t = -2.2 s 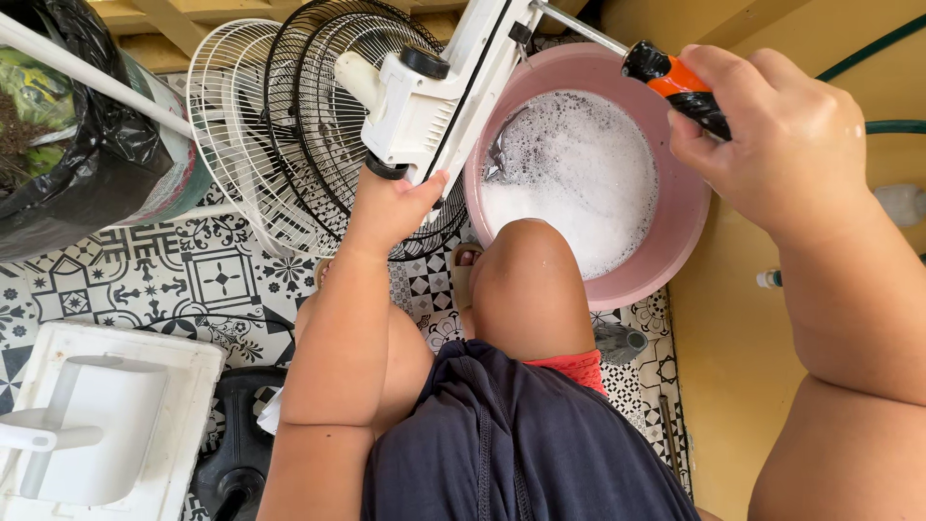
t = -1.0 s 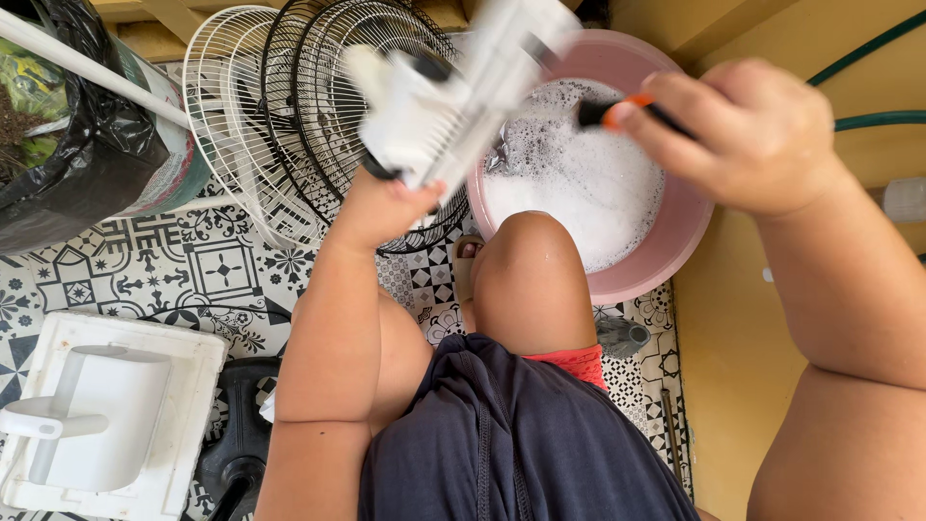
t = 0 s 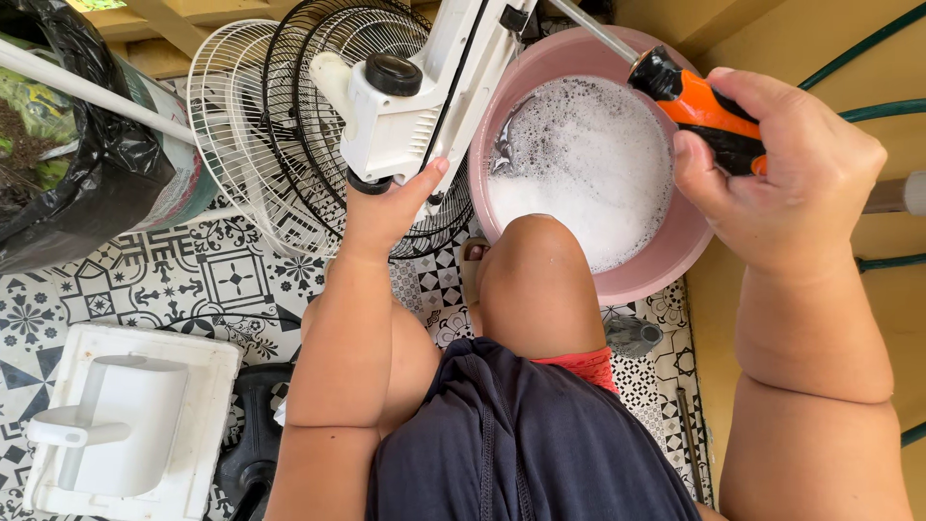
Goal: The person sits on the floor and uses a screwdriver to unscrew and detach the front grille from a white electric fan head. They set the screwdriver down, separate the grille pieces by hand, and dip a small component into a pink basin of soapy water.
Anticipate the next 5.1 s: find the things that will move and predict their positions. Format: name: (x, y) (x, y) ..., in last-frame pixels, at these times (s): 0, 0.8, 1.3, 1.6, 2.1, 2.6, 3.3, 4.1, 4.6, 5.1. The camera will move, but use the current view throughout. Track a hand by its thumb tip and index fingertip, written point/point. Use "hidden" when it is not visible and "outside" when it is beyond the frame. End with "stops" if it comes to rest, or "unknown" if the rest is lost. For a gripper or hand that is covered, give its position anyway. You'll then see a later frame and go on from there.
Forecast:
white vacuum floor head with black wheels: (430, 87) (420, 91) (412, 93) (417, 94) (416, 90) (419, 90) (420, 99) (419, 97) (421, 89) (425, 95)
orange and black screwdriver: (686, 97) (666, 83) (667, 88) (670, 89) (686, 86) (684, 87) (670, 90) (678, 74) (670, 63) (669, 61)
left hand: (440, 165)/(422, 123) (430, 171)/(415, 135) (430, 175)/(416, 139) (434, 174)/(420, 137) (432, 169)/(417, 132) (433, 171)/(419, 138) (433, 181)/(418, 140) stops
right hand: (694, 139)/(732, 96) (695, 138)/(705, 90) (679, 118)/(708, 90) (673, 122)/(703, 88) (714, 137)/(732, 93) (713, 140)/(731, 95) (690, 135)/(710, 89) (694, 103)/(679, 103) (684, 111)/(730, 87) (673, 100)/(724, 73)

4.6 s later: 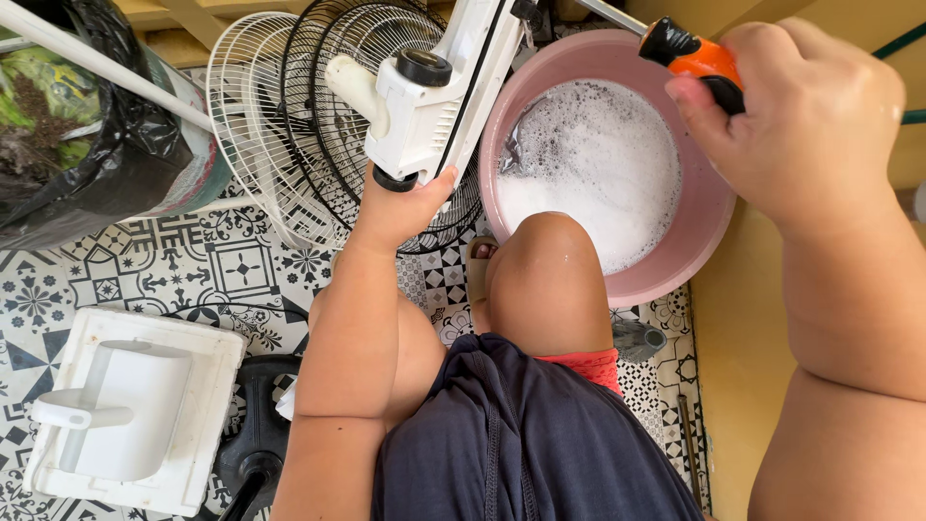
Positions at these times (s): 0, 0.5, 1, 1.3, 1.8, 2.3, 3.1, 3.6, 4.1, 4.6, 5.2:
white vacuum floor head with black wheels: (444, 80) (448, 86) (455, 93) (471, 102) (454, 94) (453, 98) (489, 157) (491, 142) (495, 142) (474, 134) (480, 127)
orange and black screwdriver: (694, 58) (694, 55) (692, 50) (724, 60) (661, 52) (702, 60) (762, 25) (713, 10) (727, 5) (692, 4) outside
left hand: (455, 171)/(444, 134) (454, 171)/(443, 131) (458, 179)/(447, 133) (465, 180)/(457, 141) (459, 181)/(449, 136) (460, 188)/(451, 140) (483, 230)/(479, 175) (486, 209)/(480, 156) (490, 203)/(482, 152) (480, 198)/(467, 149) (481, 195)/(471, 143)
right hand: (707, 106)/(753, 82) (696, 94)/(749, 68) (708, 50)/(707, 52) (707, 93)/(775, 47) (678, 76)/(692, 46) (704, 100)/(729, 66) (894, 32)/outside (822, 45)/outside (829, 22)/outside (846, 1)/outside (836, 20)/outside

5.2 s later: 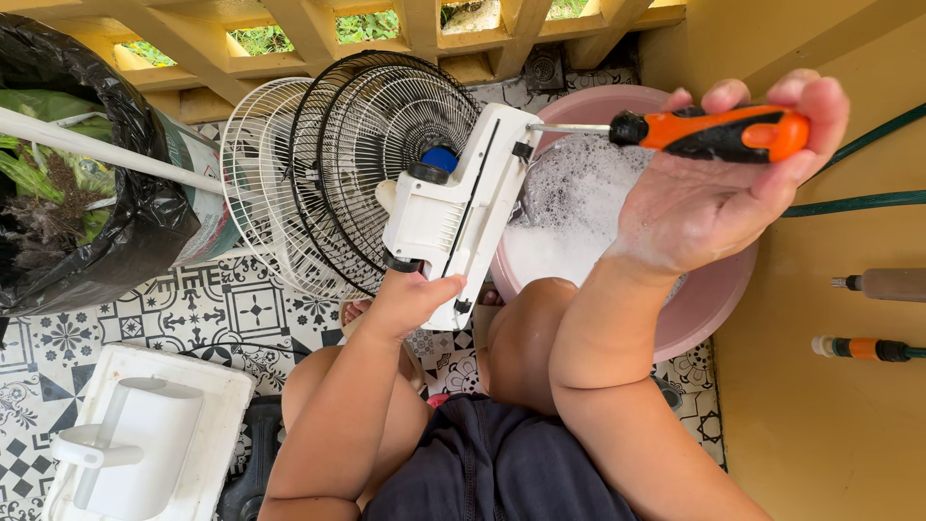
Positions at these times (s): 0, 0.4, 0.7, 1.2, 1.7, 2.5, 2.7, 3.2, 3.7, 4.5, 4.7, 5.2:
white vacuum floor head with black wheels: (463, 213) (472, 221) (471, 220) (475, 222) (473, 220) (464, 216) (459, 210) (465, 214) (472, 220) (484, 222) (478, 217) (452, 203)
orange and black screwdriver: (664, 130) (663, 143) (661, 157) (673, 154) (666, 145) (662, 139) (668, 144) (675, 148) (689, 144) (688, 165) (664, 171) (546, 145)
left hand: (462, 281)/(454, 226) (468, 283)/(457, 234) (466, 283)/(456, 233) (468, 285)/(460, 236) (467, 283)/(460, 233) (462, 279)/(450, 229) (460, 276)/(452, 231) (462, 278)/(452, 231) (466, 282)/(454, 233) (472, 287)/(467, 241) (469, 282)/(462, 239) (451, 270)/(441, 238)
right hand: (795, 175)/(814, 113) (758, 182)/(814, 120) (760, 193)/(809, 135) (792, 193)/(819, 129) (799, 190)/(817, 140) (786, 191)/(798, 135) (769, 184)/(803, 140) (818, 199)/(822, 128) (810, 176)/(849, 132) (826, 200)/(849, 132) (708, 163)/(730, 122) (520, 132)/(533, 126)

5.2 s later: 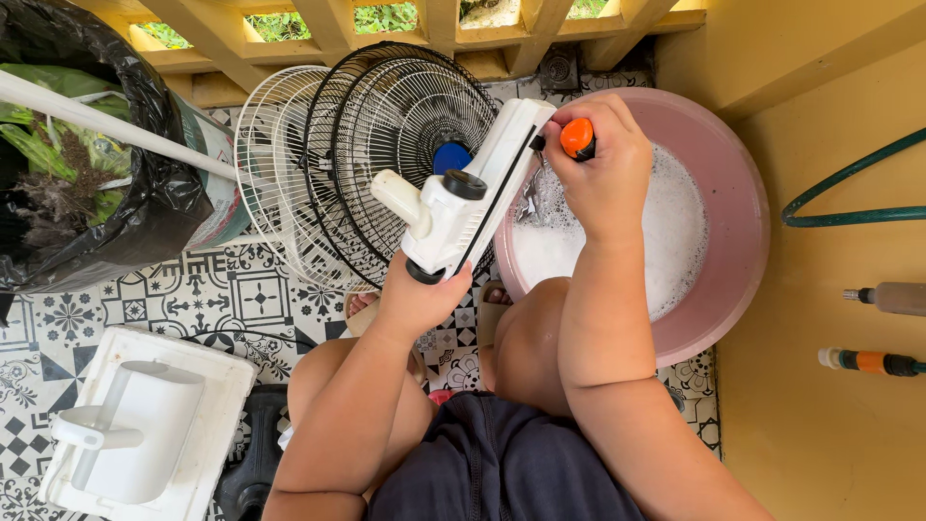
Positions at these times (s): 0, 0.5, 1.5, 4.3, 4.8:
white vacuum floor head with black wheels: (476, 197) (470, 195) (467, 191) (390, 163) (486, 167)
orange and black screwdriver: (576, 142) (562, 150) (552, 136) hidden (635, 178)
left hand: (470, 265)/(460, 232) (462, 265)/(448, 242) (458, 258)/(431, 207) (399, 215)/(397, 191) (481, 228)/(471, 186)

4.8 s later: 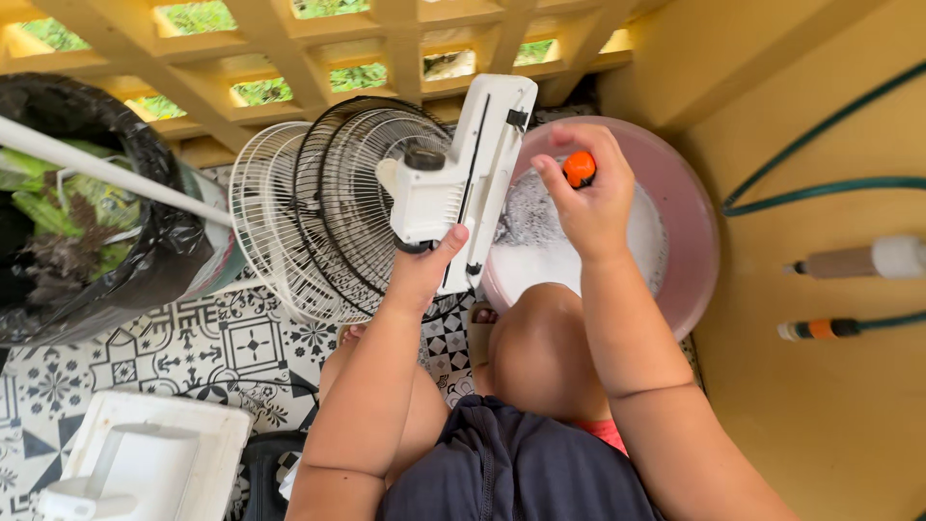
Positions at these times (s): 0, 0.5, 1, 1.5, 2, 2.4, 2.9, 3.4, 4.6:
white vacuum floor head with black wheels: (460, 181) (486, 193) (459, 209) (471, 186) (477, 204) (468, 204) (470, 203) (473, 190) (492, 182)
orange and black screwdriver: (577, 171) (580, 164) (545, 233) (538, 229) (522, 230) (514, 230) (519, 221) (519, 226) (540, 231)
left hand: (461, 230)/(449, 199) (486, 247)/(472, 216) (447, 220)/(426, 178) (471, 215)/(433, 173) (469, 226)/(426, 167) (476, 249)/(430, 169) (479, 244)/(434, 169) (477, 232)/(436, 176) (474, 225)/(428, 180)
right hand: (537, 159)/(559, 138) (550, 152)/(558, 149) (507, 216)/(535, 196) (499, 217)/(534, 182) (499, 209)/(514, 157) (497, 217)/(500, 166) (498, 213)/(508, 157) (500, 210)/(509, 176) (541, 192)/(556, 163)

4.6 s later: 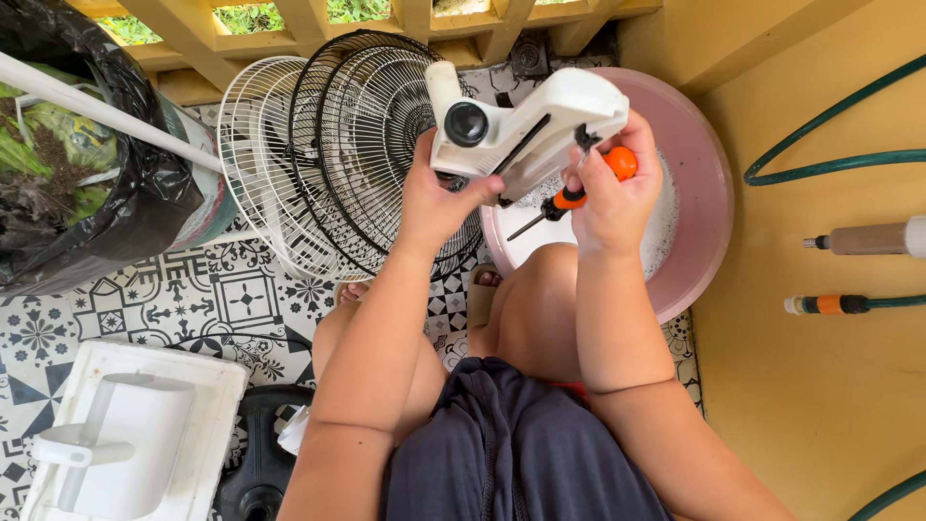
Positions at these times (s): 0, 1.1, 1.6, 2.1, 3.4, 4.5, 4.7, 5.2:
white vacuum floor head with black wheels: (524, 133) (502, 140) (504, 142) (499, 141) (491, 147) (473, 127) (475, 129) (471, 134)
orange and black screwdriver: (576, 192) (756, 153) (719, 106) (595, 156) (718, 48) (685, 180) (645, 202) (595, 208)
left hand: (499, 182)/(447, 128) (509, 199)/(502, 182) (509, 207)/(503, 196) (516, 218)/(509, 180) (500, 237)/(493, 199) (485, 229)/(483, 202) (477, 219)/(473, 189) (481, 225)/(479, 198)
right hand: (583, 147)/(601, 114) outside/(879, 166) (892, 106)/(843, 101) (604, 225)/(615, 211) outside/(811, 12) (726, 223)/(760, 195) (632, 224)/(667, 200) (586, 227)/(603, 176)

